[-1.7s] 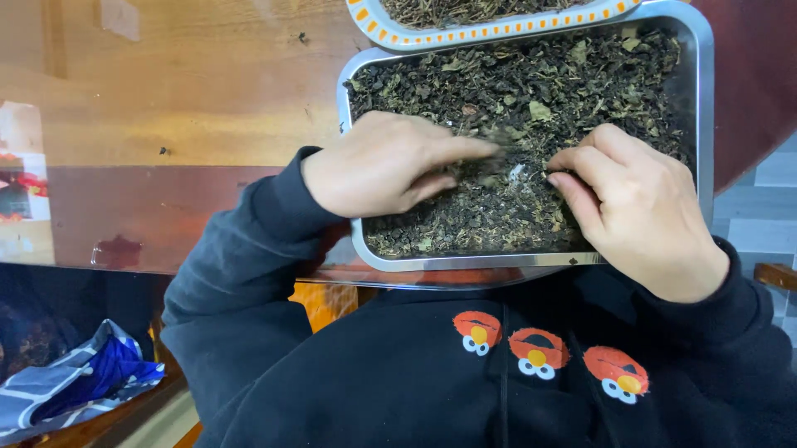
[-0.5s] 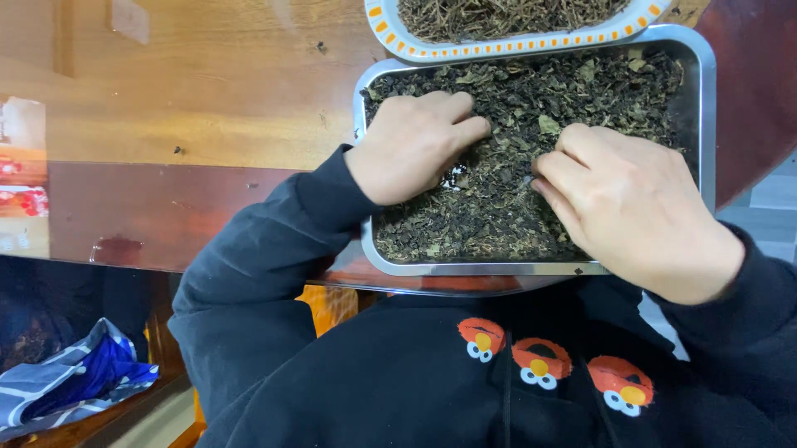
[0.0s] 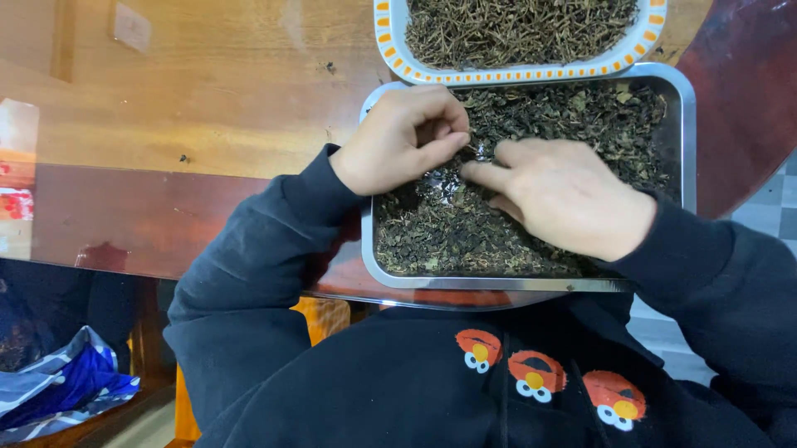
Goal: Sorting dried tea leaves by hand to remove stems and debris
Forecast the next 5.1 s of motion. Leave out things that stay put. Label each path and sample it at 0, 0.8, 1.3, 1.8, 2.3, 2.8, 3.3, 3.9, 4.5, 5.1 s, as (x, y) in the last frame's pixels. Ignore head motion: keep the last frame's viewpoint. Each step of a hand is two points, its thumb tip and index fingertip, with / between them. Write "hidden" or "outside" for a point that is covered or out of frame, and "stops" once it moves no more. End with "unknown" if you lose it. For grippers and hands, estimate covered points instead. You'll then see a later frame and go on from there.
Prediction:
pile of dried tea leaves: (521, 180) (500, 176) (500, 178) (509, 179) (509, 181) (513, 181) stops
left hand: (466, 135)/(456, 139) (455, 118)/(450, 135) (444, 105)/(447, 124) (442, 116)/(444, 135) (471, 177)/(495, 159) (472, 150)/(467, 146) (447, 165)/(444, 162) (439, 143)/(468, 128) (444, 149)/(464, 143) (443, 165)/(426, 170)
right hand: (492, 206)/(466, 172) (470, 195)/(472, 223) (457, 185)/(447, 189) (499, 182)/(492, 185) (557, 179)/(545, 165) (550, 210)/(533, 204) (532, 174)/(505, 154) (530, 148)/(524, 144) (556, 162)/(541, 160) (547, 153)/(539, 147)

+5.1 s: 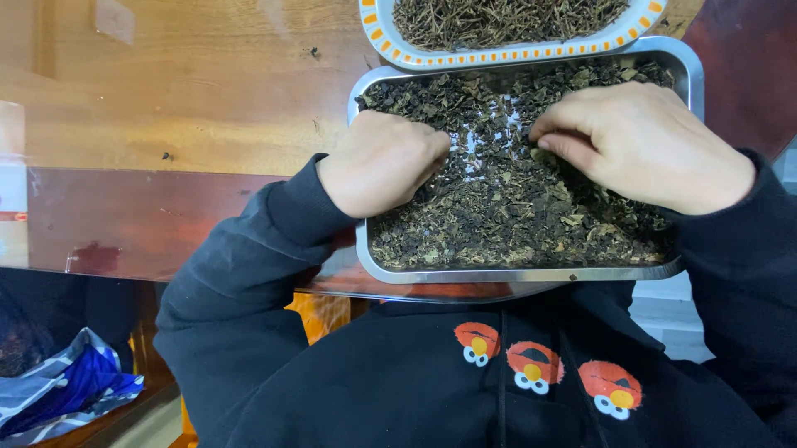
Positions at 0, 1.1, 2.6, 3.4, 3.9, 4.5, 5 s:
pile of dried tea leaves: (516, 168) (513, 169) (526, 168) (534, 165) (533, 159) (532, 160) (527, 171)
small bunch of tea stems: hidden hidden hidden hidden (621, 185) (637, 168) hidden
left hand: (438, 155)/(420, 161) (451, 142)/(453, 141) (424, 98)/(415, 102) (483, 155)/(479, 157) (476, 219)/(467, 223) (482, 162)/(489, 147) (478, 140)/(441, 139)
right hand: (547, 140)/(537, 133) (526, 149)/(507, 131) (630, 162)/(626, 153) (537, 203)/(545, 199) (588, 187)/(575, 185) (637, 176)/(628, 150) (577, 105)/(566, 101)

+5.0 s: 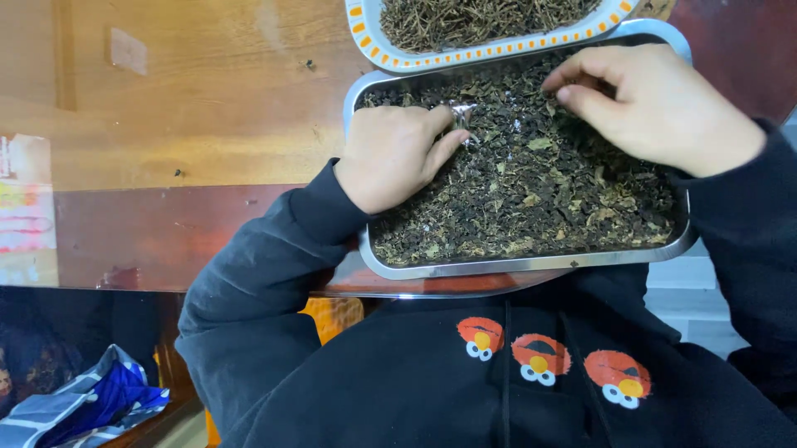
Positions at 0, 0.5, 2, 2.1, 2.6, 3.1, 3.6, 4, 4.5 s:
left hand: (466, 135)/(432, 138) (482, 170)/(485, 149) (472, 157)/(494, 119) (473, 161)/(490, 130) (473, 158)/(471, 147) stops
right hand: (561, 93)/(551, 91) (560, 169)/(530, 168) (524, 160)/(545, 164) (518, 174)/(511, 183) (512, 134)/(512, 130) (612, 69)/(595, 94) (575, 141)/(574, 134) (581, 102)/(580, 104) (552, 99)/(550, 90)

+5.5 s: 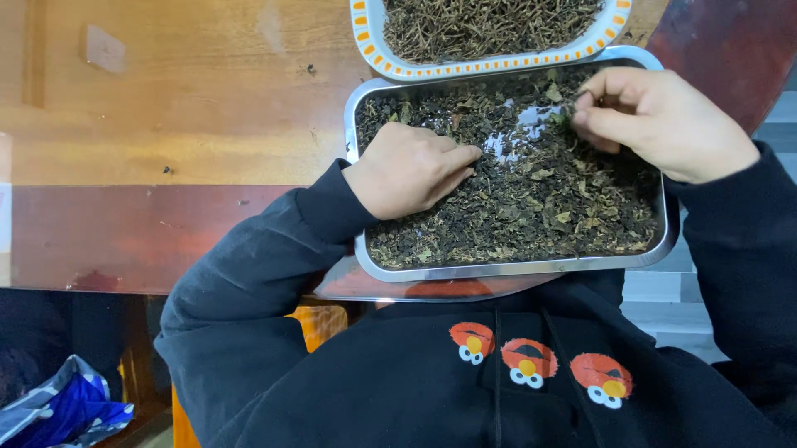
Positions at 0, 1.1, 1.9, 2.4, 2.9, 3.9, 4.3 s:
small bunch of tea stems: hidden hidden (624, 162) (640, 10) hidden hidden hidden
left hand: (471, 168)/(469, 159) (473, 164)/(484, 145) (427, 111)/(432, 111) outside/(478, 7) (518, 101)/(520, 86) (443, 180)/(476, 164) (461, 150)/(471, 153)
right hand: (573, 117)/(578, 124) (591, 158)/(592, 149) (631, 166)/(625, 138) (645, 10)/outside unknown

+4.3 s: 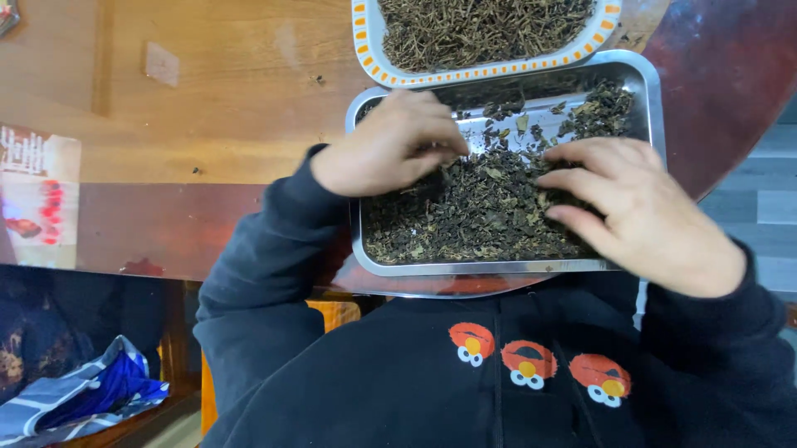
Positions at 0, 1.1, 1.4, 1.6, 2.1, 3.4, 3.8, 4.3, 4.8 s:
pile of dried tea leaves: (498, 187) (487, 191) (486, 192) (487, 192) (481, 189) (480, 191) (485, 190) (478, 190) (483, 184)
left hand: (451, 157)/(460, 161) (458, 169)/(459, 175) (457, 177)/(466, 184) (461, 214)/(470, 204) (469, 140)/(468, 137) (424, 109)/(436, 118) (414, 92)/(425, 112) (438, 123)/(447, 119) (446, 121)/(445, 117)
right hand: (551, 214)/(540, 183) (485, 176)/(482, 165) (486, 167)/(486, 168) (491, 155)/(489, 151) (497, 126)/(491, 123) (516, 94)/(506, 92) (461, 174)/(450, 156) (496, 105)/(486, 99) (487, 108)/(482, 105)

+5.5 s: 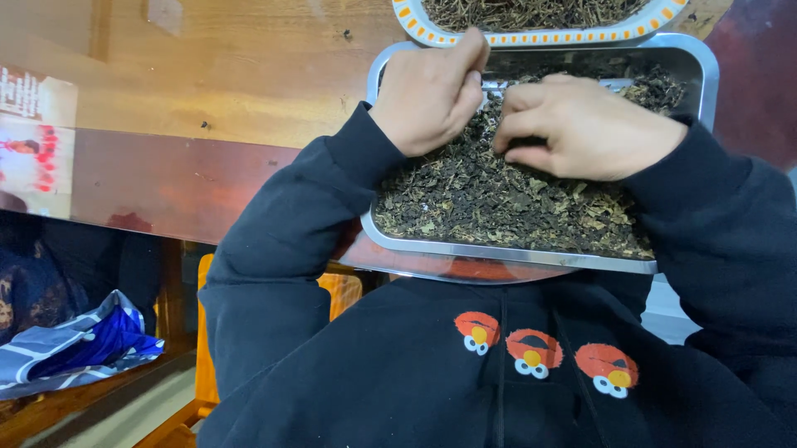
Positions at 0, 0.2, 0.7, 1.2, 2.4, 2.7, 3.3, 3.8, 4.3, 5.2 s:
left hand: (475, 74)/(475, 66) (471, 68)/(469, 63) (486, 71)/(474, 76) (479, 73)/(482, 81) (496, 175)/(495, 166) (494, 162)/(492, 167) (502, 175)/(499, 173) (506, 157)/(506, 159) (491, 66)/(489, 76) (493, 74)/(489, 86)
right hand: (508, 157)/(501, 149) (504, 158)/(501, 153) (518, 119)/(526, 109) (536, 83)/(525, 79) (525, 96)/(530, 96) (547, 73)/(544, 62) (554, 65)/(540, 62) (558, 64)/(545, 62) (524, 103)/(521, 98) (532, 107)/(530, 99)

